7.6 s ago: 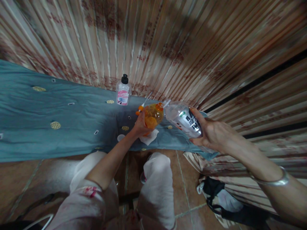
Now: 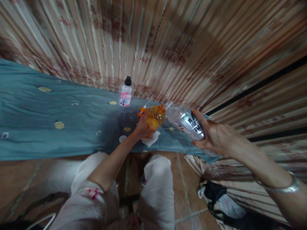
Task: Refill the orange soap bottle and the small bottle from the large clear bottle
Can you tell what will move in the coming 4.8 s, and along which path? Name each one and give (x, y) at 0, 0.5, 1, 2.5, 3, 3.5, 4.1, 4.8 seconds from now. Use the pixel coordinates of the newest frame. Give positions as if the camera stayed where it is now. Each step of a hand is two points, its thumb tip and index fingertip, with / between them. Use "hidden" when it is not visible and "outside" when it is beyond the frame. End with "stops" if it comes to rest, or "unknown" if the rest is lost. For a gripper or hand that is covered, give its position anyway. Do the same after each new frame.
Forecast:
large clear bottle: (189, 123) (189, 123) (189, 124) (176, 129) (175, 126) (175, 131) (154, 137) (107, 115)
right hand: (194, 138)/(193, 112) (193, 139)/(193, 111) (192, 140)/(192, 110) (169, 145)/(182, 123) (165, 139)/(179, 124) (162, 143)/(172, 134) (141, 156)/(152, 136) (96, 135)/(110, 118)

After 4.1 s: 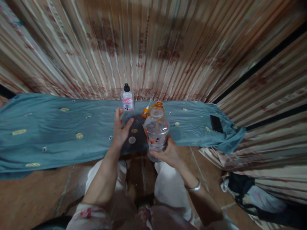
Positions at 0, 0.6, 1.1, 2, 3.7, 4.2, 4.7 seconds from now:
orange soap bottle: (155, 114) (155, 114) (155, 114) (155, 114) (155, 118) (158, 119) (161, 120)
large clear bottle: (156, 132) (114, 120) (114, 113) (107, 117) (106, 119) stops
left hand: (133, 119)/(119, 107) (96, 115)/(88, 110) (102, 116)/(105, 113) (118, 124)/(104, 116) (162, 131)/(143, 113) (163, 133)/(150, 117) (164, 136)/(150, 117)
right hand: (149, 152)/(157, 133) (108, 139)/(118, 124) (107, 126)/(116, 115) (111, 139)/(115, 118) (160, 117)/(156, 117) (160, 122)/(159, 123) (160, 128)/(162, 123)

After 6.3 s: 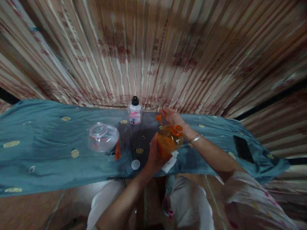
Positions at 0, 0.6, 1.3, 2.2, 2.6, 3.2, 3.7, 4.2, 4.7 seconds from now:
orange pump with dip tube: (159, 118) outside (224, 113) (182, 126) (181, 127) (181, 125) (181, 126) (180, 127) (183, 127)
right hand: (161, 116)/(159, 117) outside (215, 122)/(212, 106) (176, 135)/(175, 126) (176, 134)/(174, 127) (172, 132)/(175, 127) (176, 133)/(178, 126) (173, 134)/(176, 125) (174, 135)/(173, 121)

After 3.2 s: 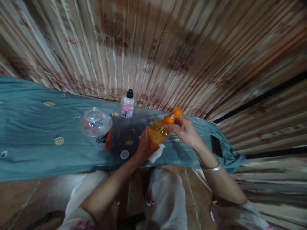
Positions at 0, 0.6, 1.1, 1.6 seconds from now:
right hand: (162, 125)/(165, 122) (165, 125)/(167, 120) (162, 126)/(165, 120) (164, 126)/(163, 116)

